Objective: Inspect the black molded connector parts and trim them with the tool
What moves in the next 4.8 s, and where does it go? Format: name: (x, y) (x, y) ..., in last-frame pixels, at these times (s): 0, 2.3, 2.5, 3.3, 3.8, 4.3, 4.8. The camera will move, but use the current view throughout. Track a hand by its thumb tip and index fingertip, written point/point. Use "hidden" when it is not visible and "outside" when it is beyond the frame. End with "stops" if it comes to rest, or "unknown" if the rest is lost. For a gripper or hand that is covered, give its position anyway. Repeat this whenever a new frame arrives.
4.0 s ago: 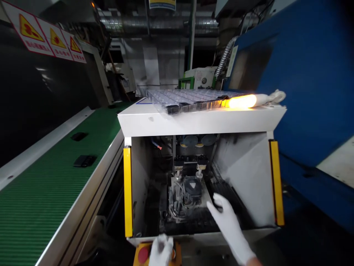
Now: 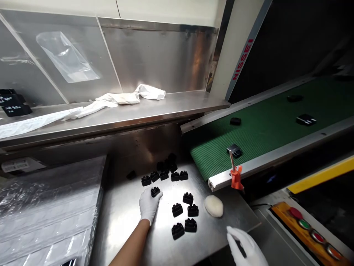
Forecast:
black molded connector part: (236, 121) (292, 109) outside outside outside outside outside
black molded connector part: (235, 151) outside outside hidden hidden hidden outside
left hand: (160, 192)/(157, 191) (330, 117)/(307, 113) outside outside outside outside outside

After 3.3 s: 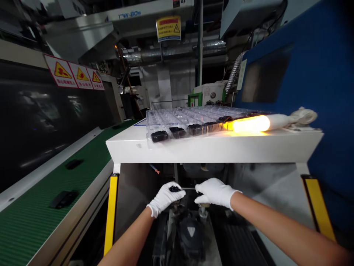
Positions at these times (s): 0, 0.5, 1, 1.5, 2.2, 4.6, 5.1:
right hand: (197, 201)/(200, 195) (198, 201)/(200, 195) (195, 195)/(203, 196) (197, 189)/(203, 185) (198, 188)/(203, 190) unknown

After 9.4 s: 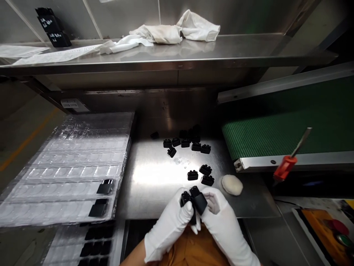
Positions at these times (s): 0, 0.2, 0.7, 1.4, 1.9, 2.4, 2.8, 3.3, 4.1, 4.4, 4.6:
black molded connector part: (187, 205) (185, 201) (182, 198) (182, 196) (184, 198) (174, 200) (170, 208) (172, 201) (175, 191) (180, 192) (179, 188)
black molded connector part: (199, 200) (203, 195) (204, 192) (205, 192) (203, 194) (203, 192) (198, 214) (201, 198) (210, 187) (205, 188) (203, 188)
left hand: (192, 200)/(201, 201) (192, 196)/(193, 199) (188, 203)/(190, 196) (188, 200)/(191, 193) (187, 195)/(191, 195) (178, 194)/(184, 192) (174, 201)/(179, 198) unknown
right hand: (194, 201)/(199, 194) (201, 199)/(207, 186) (210, 198)/(211, 186) (209, 198)/(216, 187) (209, 198)/(209, 190) (211, 190)/(211, 185) (203, 202)/(197, 199) (206, 194)/(199, 190) (214, 188)/(214, 187) (210, 190)/(207, 187) (206, 190)/(204, 185)

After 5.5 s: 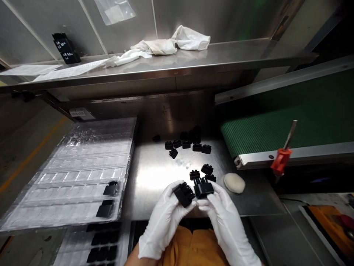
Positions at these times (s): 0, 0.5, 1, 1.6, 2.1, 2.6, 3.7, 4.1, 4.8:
black molded connector part: (184, 194) (201, 219) (191, 208) (188, 216) (196, 226) (197, 209) (191, 257) outside (201, 252)
black molded connector part: (204, 188) (203, 188) (207, 191) (210, 206) (213, 216) (206, 201) hidden hidden hidden
red air blow gun with metal nozzle: (281, 160) (281, 160) (281, 160) (281, 160) (281, 160) (279, 158) outside outside outside
left hand: (186, 192)/(183, 184) (200, 208)/(195, 194) (198, 205)/(195, 197) (197, 214)/(196, 211) (206, 224)/(200, 222) (205, 209)/(206, 211) (186, 253)/(190, 255) outside (201, 248)/(200, 256)
right hand: (208, 190)/(208, 182) (210, 193)/(210, 181) (212, 192)/(211, 185) (211, 199)/(207, 201) (206, 205)/(203, 203) (264, 166)/(296, 150) outside/(263, 265) outside outside

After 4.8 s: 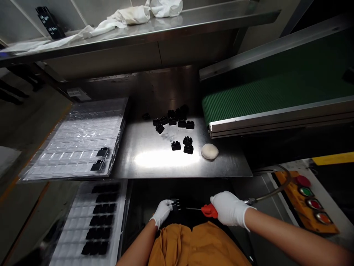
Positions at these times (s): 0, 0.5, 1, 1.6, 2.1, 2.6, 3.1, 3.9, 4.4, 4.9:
black molded connector part: (176, 205) (171, 198) (170, 199) (178, 215) (184, 220) hidden hidden hidden hidden (178, 208)
red air blow gun with metal nozzle: (210, 211) (210, 211) (205, 203) (214, 205) (215, 206) (217, 192) (213, 201) (205, 204) (206, 206) (213, 201)
left hand: (177, 203)/(174, 208) (169, 194)/(173, 196) (171, 201)/(172, 198) (178, 213)/(177, 214) (186, 224)/(184, 222) (168, 199)/(172, 201) (171, 217)/(173, 217) (182, 221)/(179, 217) (184, 221)/(180, 218) (177, 213)/(175, 213)
right hand: (223, 217)/(217, 210) (218, 213)/(215, 208) (214, 205)/(212, 201) (227, 209)/(221, 204) (230, 213)/(225, 208) (228, 198)/(225, 198) (229, 208)/(224, 205) (221, 210)/(217, 208) (222, 212)/(218, 209) (227, 207)/(223, 206)

